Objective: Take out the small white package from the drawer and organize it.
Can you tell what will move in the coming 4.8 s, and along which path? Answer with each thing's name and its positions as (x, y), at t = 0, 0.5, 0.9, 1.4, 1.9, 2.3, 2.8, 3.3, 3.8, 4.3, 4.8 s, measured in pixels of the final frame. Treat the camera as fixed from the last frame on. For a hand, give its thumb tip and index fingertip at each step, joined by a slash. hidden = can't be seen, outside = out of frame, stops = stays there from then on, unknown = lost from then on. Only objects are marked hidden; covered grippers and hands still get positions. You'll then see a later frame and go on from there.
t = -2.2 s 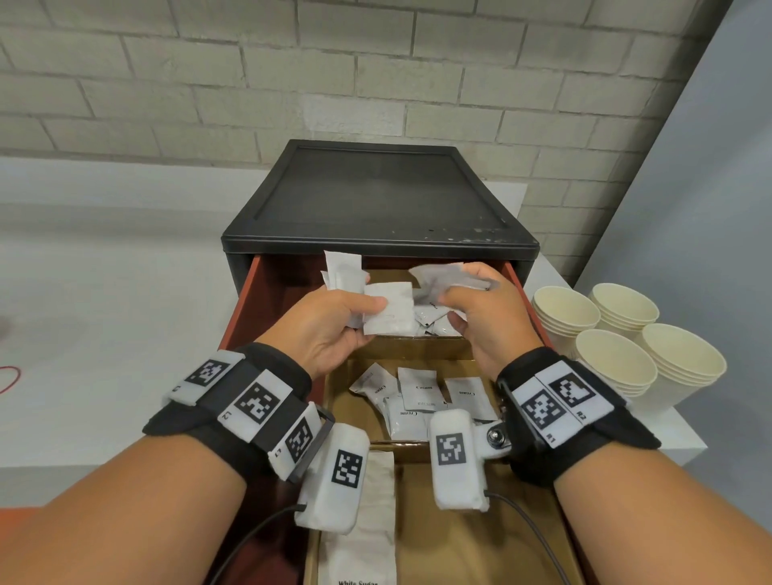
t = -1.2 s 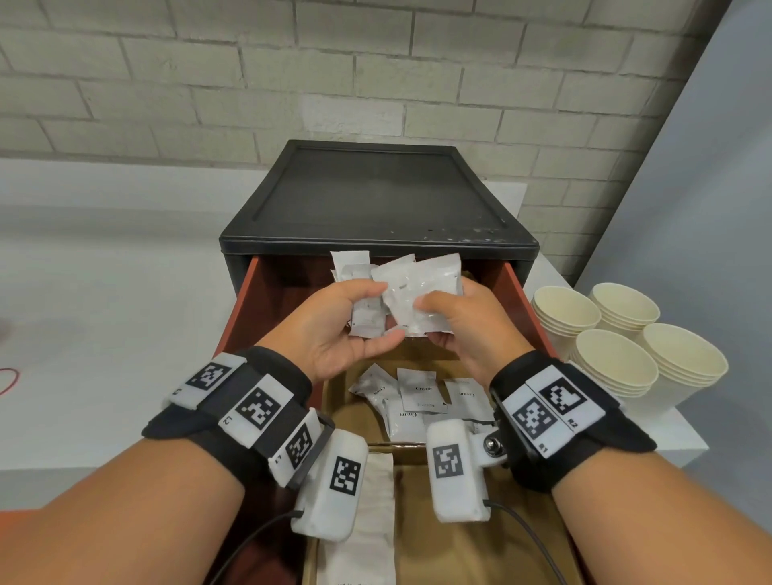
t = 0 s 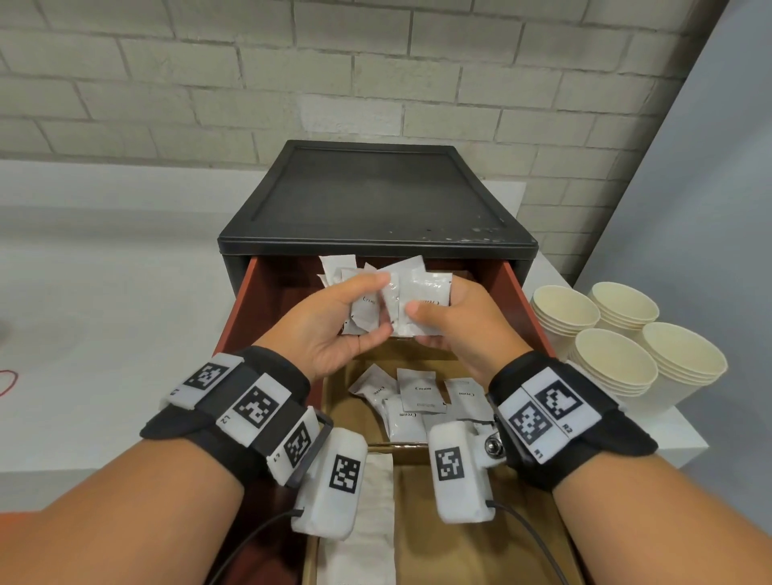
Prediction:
bunch of small white packets: (357, 297) (360, 290) (350, 287) (368, 306) (379, 326) (338, 290) (348, 295) (367, 313) (365, 300) (358, 298) (361, 304)
few small white packets: (420, 298) (422, 303) (413, 301) (414, 332) hidden hidden hidden hidden hidden hidden hidden
small white packet: (373, 384) (373, 384) (373, 384) (373, 384) (373, 384) (373, 384) (365, 397) (400, 330) (384, 289) hidden hidden
few small white packets: (415, 398) (415, 398) (415, 398) (415, 398) (415, 398) (415, 398) (415, 398) (415, 398) (415, 398) (406, 375) (422, 280)
left hand: (387, 277)/(387, 276) (392, 297)/(389, 282) (380, 298)/(366, 279) (386, 325)/(384, 302) (414, 309)/(416, 311) (374, 297)/(368, 286) (387, 297)/(380, 293) (411, 303)/(403, 312) (391, 320)/(383, 300) (385, 317)/(373, 298) (391, 319)/(382, 305)
right hand: (405, 301)/(405, 277) (403, 302)/(401, 280) (415, 309)/(417, 276) (420, 328)/(405, 321) (398, 332)/(373, 281) (373, 380)/(373, 371) (375, 407)/(366, 393) (400, 309)/(397, 304) (394, 306)/(406, 336) (419, 367)/(412, 352) (432, 271)/(444, 256)

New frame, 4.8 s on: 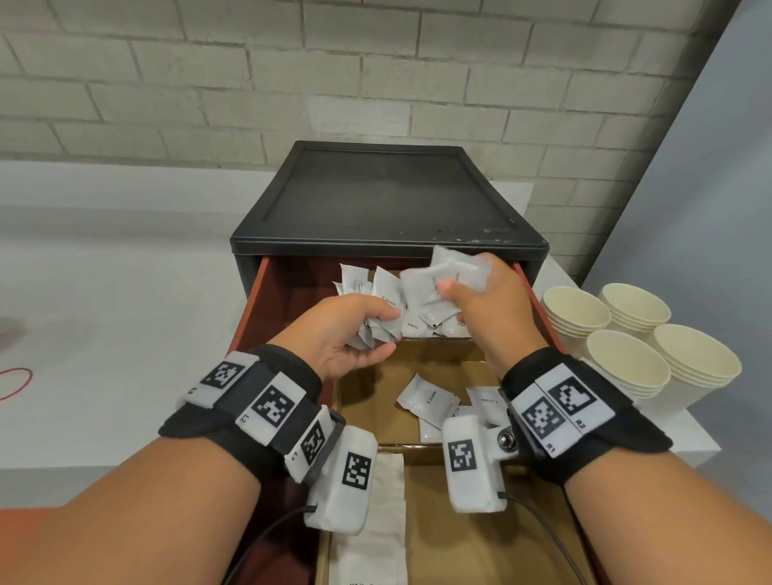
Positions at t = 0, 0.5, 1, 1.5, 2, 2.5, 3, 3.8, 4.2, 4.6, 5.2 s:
bunch of small white packets: (372, 304) (371, 297) (367, 289) (375, 291) (365, 293) (375, 303) (393, 344) (373, 350) (357, 364) (364, 373) (360, 375)
few small white packets: (443, 281) (426, 294) (419, 286) (400, 302) hidden hidden hidden hidden hidden hidden hidden
small white packet: (427, 399) (427, 399) (427, 399) (427, 399) (412, 367) (411, 314) hidden hidden hidden hidden hidden
left hand: (402, 320)/(392, 306) (407, 276)/(405, 277) (401, 287)/(397, 274) (399, 295)/(391, 273) (389, 299)/(376, 277) (404, 299)/(399, 287) (423, 369)/(435, 346) (355, 277)/(366, 309) (357, 294)/(366, 320) (362, 291)/(360, 329) (358, 299)/(382, 328)
right hand: (443, 272)/(454, 257) (407, 290)/(411, 294) (420, 284)/(424, 279) (406, 284)/(406, 330) (424, 370)/(423, 366) (404, 309)/(387, 290) (389, 382)/(374, 297) (368, 387)/(370, 341) (363, 393)/(350, 338) (367, 420)/(369, 307) (353, 419)/(393, 325)

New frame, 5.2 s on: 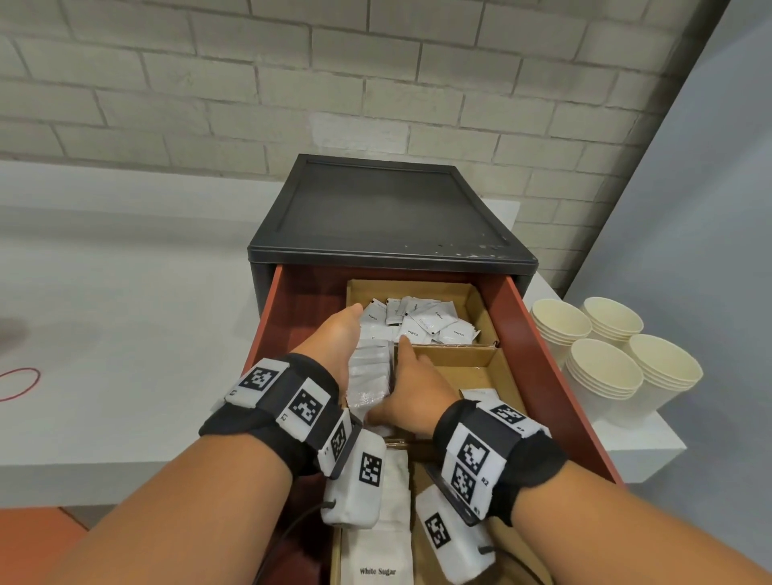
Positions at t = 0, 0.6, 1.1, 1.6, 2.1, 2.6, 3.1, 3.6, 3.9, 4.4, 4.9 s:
bunch of small white packets: (369, 376) (371, 384) (378, 396) stops
small stack of white packets: (479, 397) (449, 404) (427, 410) (422, 373) (416, 329) (414, 321) (417, 316) (419, 316) (415, 313) (422, 311) (414, 310)
left hand: (365, 306)/(386, 334) (367, 310)/(394, 333) (376, 307)/(362, 339) (375, 302)/(361, 314) (411, 314)/(410, 312) (375, 303)/(382, 295) (403, 288)/(418, 294) (390, 273)/(409, 266) (377, 272)/(393, 274) (394, 300)/(411, 279) (394, 307)/(379, 255)
right hand: (359, 418)/(395, 332) (361, 409)/(379, 386) (416, 424)/(448, 384) (468, 385)/(459, 380) (408, 329)/(412, 296) (427, 307)/(429, 287) (425, 301)/(430, 287) (428, 304)/(438, 290) (429, 304)/(438, 292) (435, 302)/(444, 290) (429, 305)/(439, 293)

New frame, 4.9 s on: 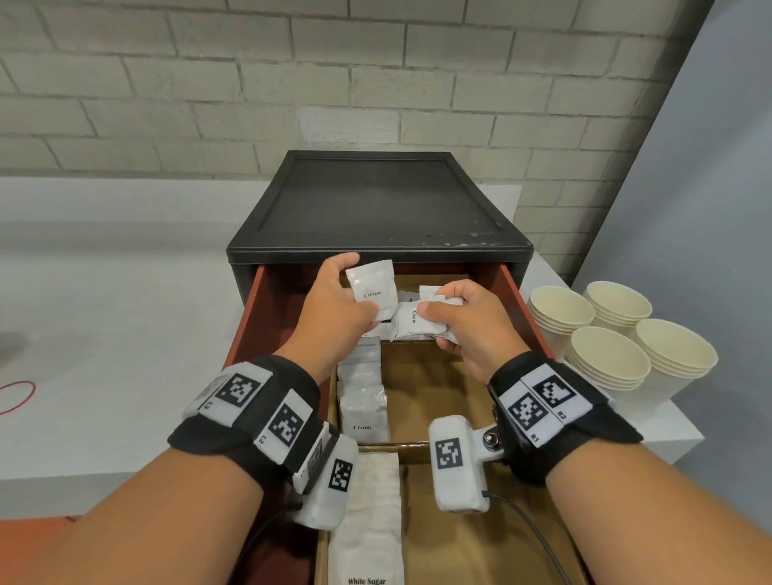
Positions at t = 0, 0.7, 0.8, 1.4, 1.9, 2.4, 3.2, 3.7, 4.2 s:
small stack of white packets: (402, 305) (398, 301) (399, 301) (394, 301) (392, 310) (389, 314) (386, 350) (356, 399) hidden
left hand: (381, 304)/(363, 250) (397, 315)/(408, 282) (387, 306)/(402, 275) (393, 303)/(392, 288) (393, 306)/(389, 302) (378, 290)/(387, 298) (405, 370)/(409, 320) (357, 348)/(346, 351) (362, 332)/(351, 354)
right hand: (418, 299)/(428, 286) (428, 284)/(421, 280) (435, 283)/(429, 273) (408, 295)/(418, 269) (420, 297)/(411, 278) (413, 304)/(400, 289) (383, 361)/(372, 327) (357, 424)/(343, 370) (358, 421)/(384, 350)

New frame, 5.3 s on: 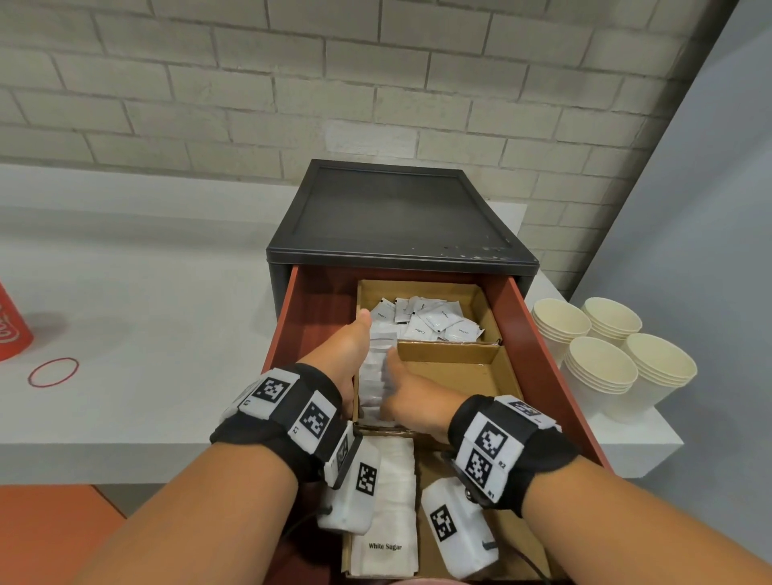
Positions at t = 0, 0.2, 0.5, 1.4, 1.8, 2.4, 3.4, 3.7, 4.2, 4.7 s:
handful of small white packets: (437, 322) (437, 322) (437, 322) (437, 322) (437, 322) (414, 315) (430, 294) (416, 288) (420, 287) (419, 283)
left hand: (366, 305)/(361, 344) (366, 311)/(351, 351) (375, 303)/(365, 350) (378, 299)/(367, 344) (385, 295)/(383, 339) (371, 280)/(366, 296) (417, 289)/(420, 284) (392, 280)/(384, 280) (390, 304)/(390, 285) (402, 277)/(401, 282)
right hand: (377, 412)/(392, 342) (380, 409)/(384, 341) (394, 430)/(388, 340) (364, 404)/(389, 320) (405, 332)/(413, 299) (393, 337)/(422, 314) (411, 307)/(406, 291) (411, 300)/(411, 286) (414, 288)/(412, 268) (418, 279)/(411, 264)

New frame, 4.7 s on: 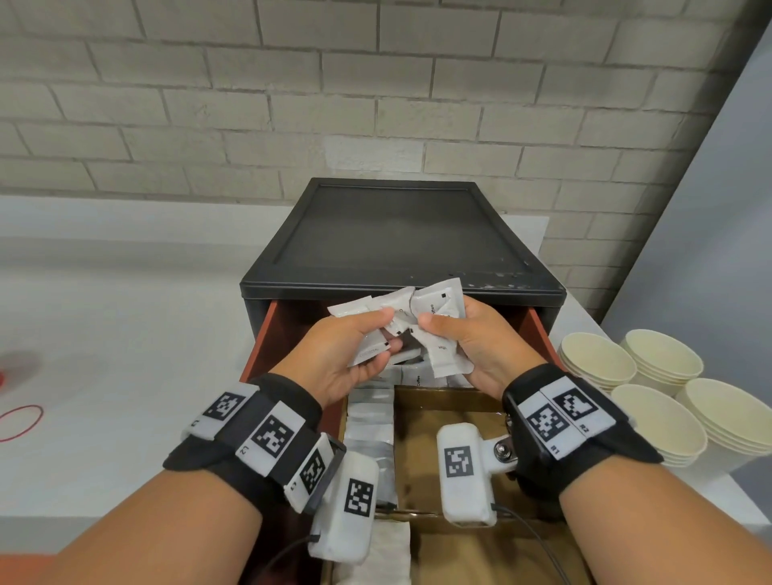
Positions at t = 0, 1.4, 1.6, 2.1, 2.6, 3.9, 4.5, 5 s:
handful of small white packets: (414, 324) (420, 331) (415, 326) (406, 329) (402, 317) (397, 316) (382, 316) (389, 317)
left hand: (397, 313)/(396, 317) (411, 361)/(430, 349) (403, 332)/(415, 329) (400, 320)/(399, 312) (383, 271)/(408, 303) (407, 317)/(405, 307) (384, 312)/(383, 286) (385, 302)/(388, 294)
right hand: (416, 315)/(408, 297) (434, 303)/(433, 298) (418, 317)/(415, 301) (413, 324)/(406, 315) (422, 309)/(437, 317) (415, 312)/(411, 311) (402, 338)/(395, 309) (420, 317)/(407, 311)

